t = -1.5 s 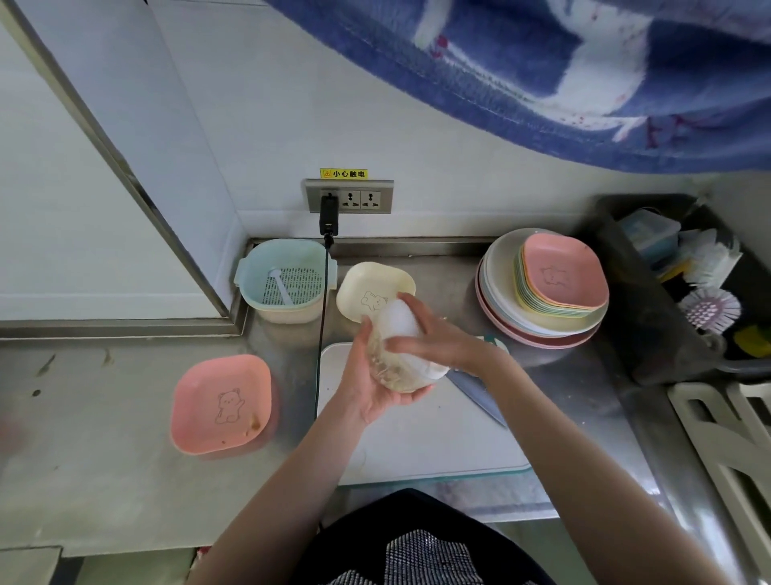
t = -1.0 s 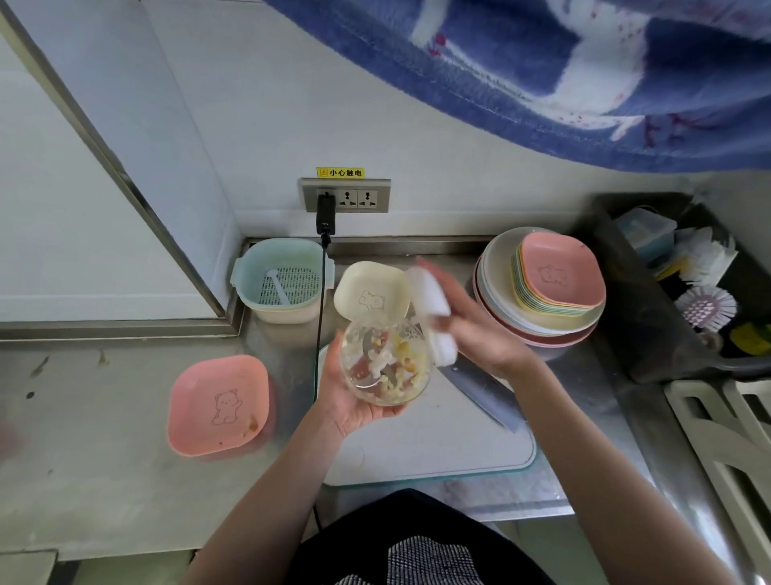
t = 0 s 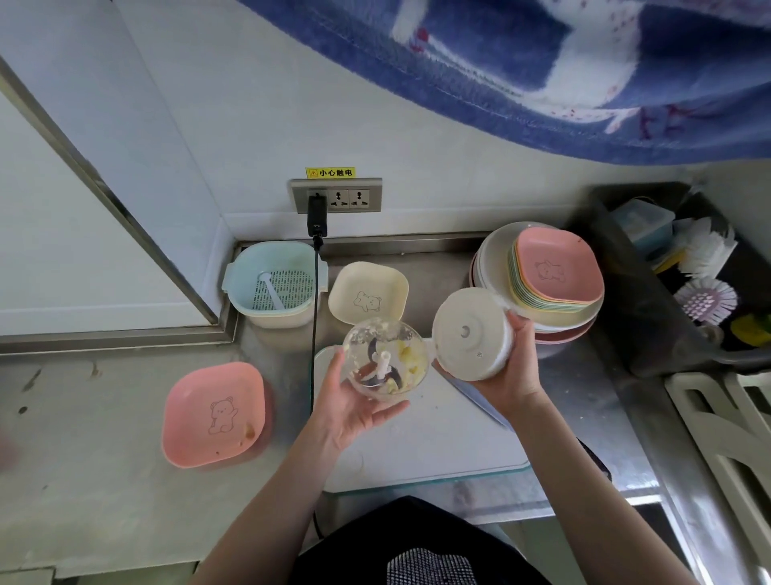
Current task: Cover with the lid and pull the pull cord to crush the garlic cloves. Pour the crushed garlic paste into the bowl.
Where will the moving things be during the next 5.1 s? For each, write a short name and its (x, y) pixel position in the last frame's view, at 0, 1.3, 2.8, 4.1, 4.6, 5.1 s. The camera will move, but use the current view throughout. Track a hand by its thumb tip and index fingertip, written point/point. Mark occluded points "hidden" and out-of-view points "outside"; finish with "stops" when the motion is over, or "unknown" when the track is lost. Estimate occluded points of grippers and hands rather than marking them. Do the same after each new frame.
clear plastic chopper cup: (385, 359) (378, 371) (364, 383) stops
white round chopper lid: (471, 334) (538, 377) (545, 379) stops
chopper blade insert: (381, 368) (375, 377) (361, 387) stops
small white plastic spoon: (271, 289) (271, 289) (271, 289) (293, 277) (332, 295) (334, 326)
cream square bear dish: (369, 294) (369, 294) (390, 309) (411, 320) (409, 332) (438, 384)
crushed garlic: (406, 363) (396, 375) (382, 384) stops
left hand: (344, 345)/(391, 363) (338, 357)/(349, 370) (274, 293)/(280, 296) (285, 298)/(287, 301) (335, 319)/(321, 318) (327, 361)/(317, 354)
right hand: (503, 310)/(462, 305) (582, 374)/(580, 389) (413, 339)/(413, 336) (421, 356)/(421, 356) (412, 361)/(425, 358) (458, 435)/(456, 430)

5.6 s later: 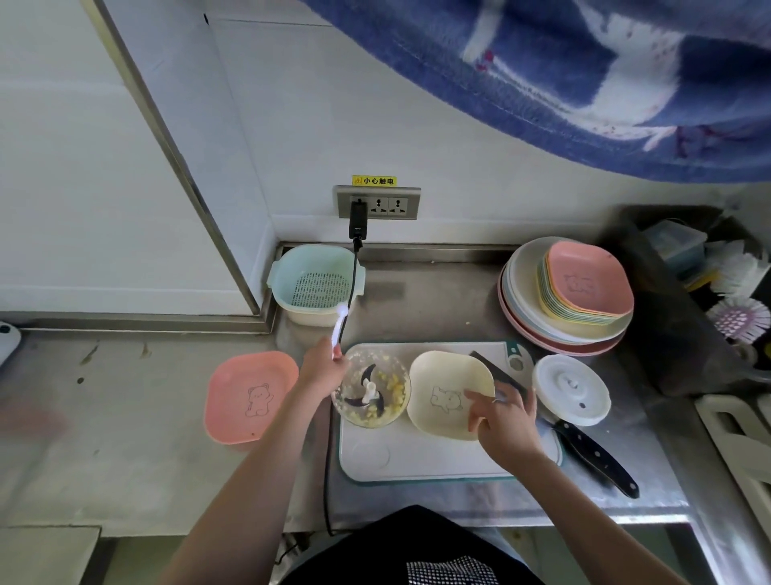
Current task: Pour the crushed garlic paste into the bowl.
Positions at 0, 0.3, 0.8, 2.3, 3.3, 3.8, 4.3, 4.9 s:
clear plastic chopper cup: (371, 387) (383, 358) (400, 369) (436, 361) (437, 344) (434, 349) (434, 349) (437, 343)
chopper blade insert: (367, 392) (379, 364) (402, 345) (520, 347) stops
small white plastic spoon: (339, 326) (346, 294) (373, 299) (408, 295) (487, 304) (448, 333) (459, 327) (454, 333)
crushed garlic: (390, 391) (405, 362) (415, 394) (447, 368) (454, 340) (444, 355) (440, 358) (446, 354)
left hand: (340, 355)/(337, 354) (347, 323)/(344, 327) (368, 329)/(365, 326) (405, 324)/(400, 328) (422, 333)/(423, 353) (416, 313)/(410, 340) (413, 312)/(409, 339) (421, 309)/(410, 330)
right hand: (488, 418)/(472, 424) (433, 368)/(424, 360) (412, 355)/(411, 344) (449, 295)/(444, 288) (479, 306)/(459, 317) (463, 332)/(454, 324) (484, 327)/(475, 333) (484, 335)/(467, 330)

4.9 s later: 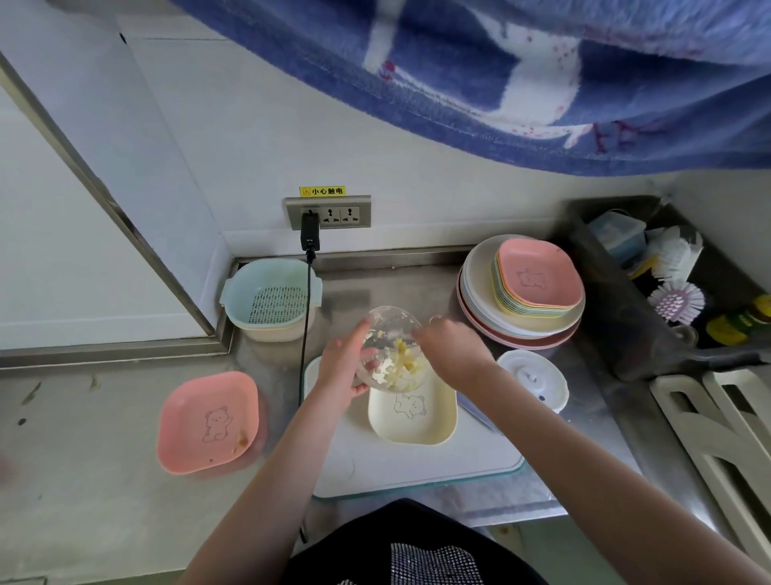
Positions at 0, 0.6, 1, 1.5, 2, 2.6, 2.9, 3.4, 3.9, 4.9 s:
small white plastic spoon: (407, 338) (404, 360) (406, 351) (401, 363) (419, 363) (421, 375) (424, 356) (405, 375) (426, 389) (385, 358)
crushed garlic: (402, 359) (401, 376) (397, 364) (399, 376) (410, 405) stops
left hand: (372, 317)/(367, 338) (398, 326)/(388, 331) (383, 321)/(380, 322) (402, 334)/(383, 324) (405, 356)/(388, 332) (399, 345)/(378, 329) (399, 341)/(382, 333) (379, 333)/(372, 326) (397, 350)/(386, 335) (362, 336)/(377, 326)
right hand: (437, 338)/(421, 334) (428, 359)/(417, 358) (437, 355)/(421, 350) (423, 373)/(408, 360) (442, 369)/(425, 354) (445, 389)/(426, 366) (442, 371)/(427, 352) (426, 378)/(412, 370) (446, 390)/(432, 381) (409, 356)/(400, 360)

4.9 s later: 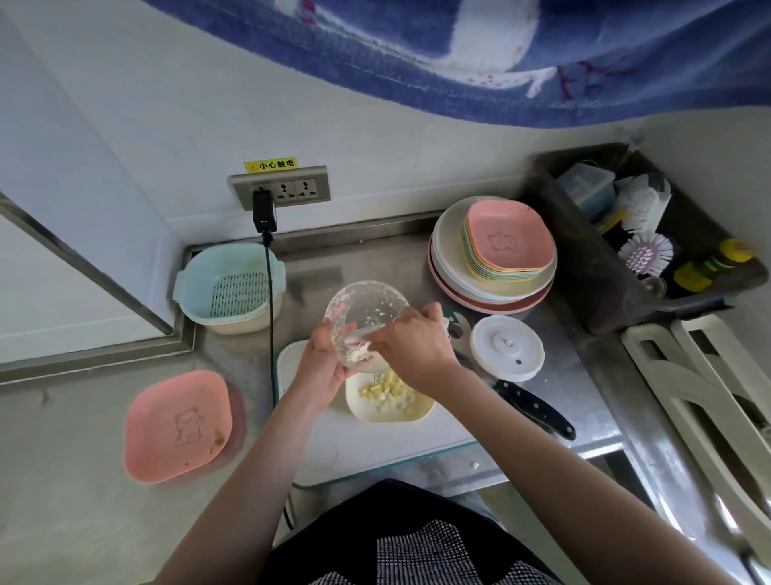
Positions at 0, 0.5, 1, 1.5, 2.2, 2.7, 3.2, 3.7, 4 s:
small white plastic spoon: (357, 341) (354, 322) (363, 350) (370, 326) (388, 365) (394, 350) (398, 351) (385, 296) (386, 302)
left hand: (331, 320)/(346, 307) (340, 325)/(353, 311) (338, 320)/(340, 310) (360, 343)/(366, 325) (360, 350)/(346, 314) (360, 346)/(344, 314) (361, 340)/(347, 312) (351, 318)/(347, 325) (344, 311)/(347, 330)
right hand: (382, 336)/(373, 342) (374, 318)/(362, 317) (385, 347)/(373, 339) (389, 335)/(377, 325) (412, 369)/(394, 358) (418, 362)/(402, 354) (423, 363)/(404, 346) (413, 314)/(398, 301) (415, 320)/(401, 307)

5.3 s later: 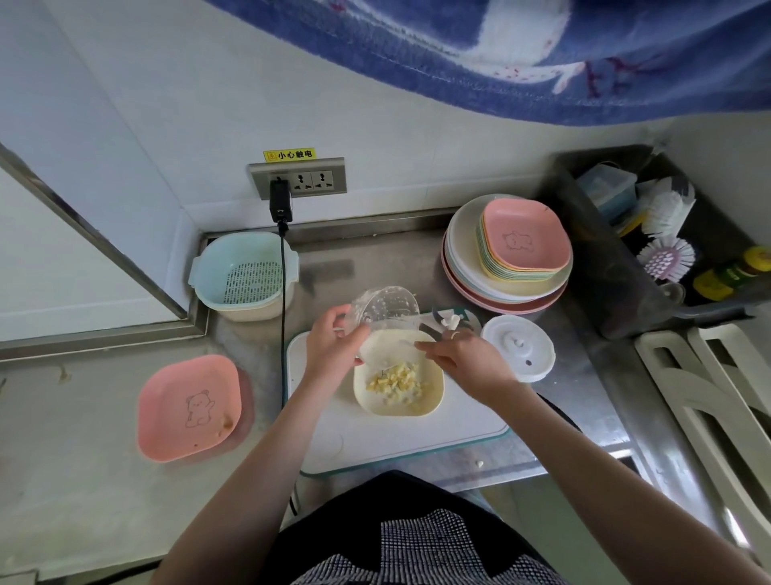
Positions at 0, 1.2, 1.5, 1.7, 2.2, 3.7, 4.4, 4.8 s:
clear plastic chopper cup: (383, 318) (379, 310) (378, 310) (376, 317) (372, 307) (387, 307) stops
small white plastic spoon: (406, 343) (402, 317) (385, 307) (384, 311) (349, 318) (396, 325) (392, 337) (398, 324)
left hand: (366, 323)/(353, 306) (367, 336)/(355, 302) (360, 317)/(370, 299) (336, 301)/(367, 312) (318, 302)/(362, 296) (375, 308)/(364, 303) stops
right hand: (429, 349)/(413, 338) (428, 335)/(413, 317) (407, 323)/(392, 306) (407, 317)/(391, 306) (378, 335)/(357, 319) (418, 344)/(405, 326) (415, 352)/(400, 331) (421, 341)/(407, 322)

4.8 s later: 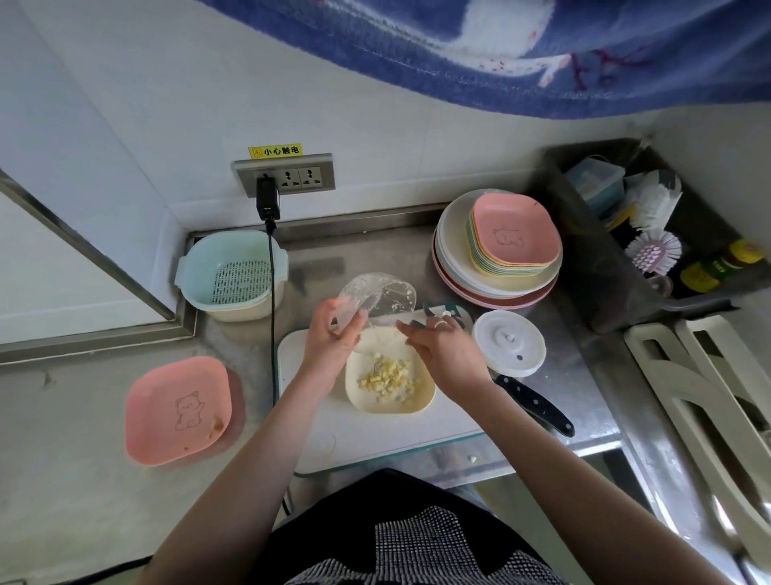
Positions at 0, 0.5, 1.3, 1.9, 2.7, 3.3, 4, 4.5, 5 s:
clear plastic chopper cup: (377, 306) (370, 304) (372, 318) (376, 322) (371, 327) (376, 321) (373, 300) stops
small white plastic spoon: (389, 322) (393, 346) (381, 320) (386, 307) (393, 335) (383, 314) (373, 325) (372, 327) (370, 315)
left hand: (367, 308)/(349, 301) (367, 305)/(344, 298) (354, 302)/(345, 319) (356, 295)/(349, 320) (357, 298)/(341, 333) (349, 301)/(347, 311) (353, 291)/(342, 284) (350, 297)/(342, 288) (352, 302)/(337, 287)
right hand: (412, 338)/(398, 319) (415, 360)/(399, 341) (405, 328)/(387, 316) (410, 312)/(391, 301) (413, 329)/(394, 324) (411, 336)/(391, 316) (399, 339)/(378, 325) (401, 342)/(383, 328) (396, 332)/(379, 318)

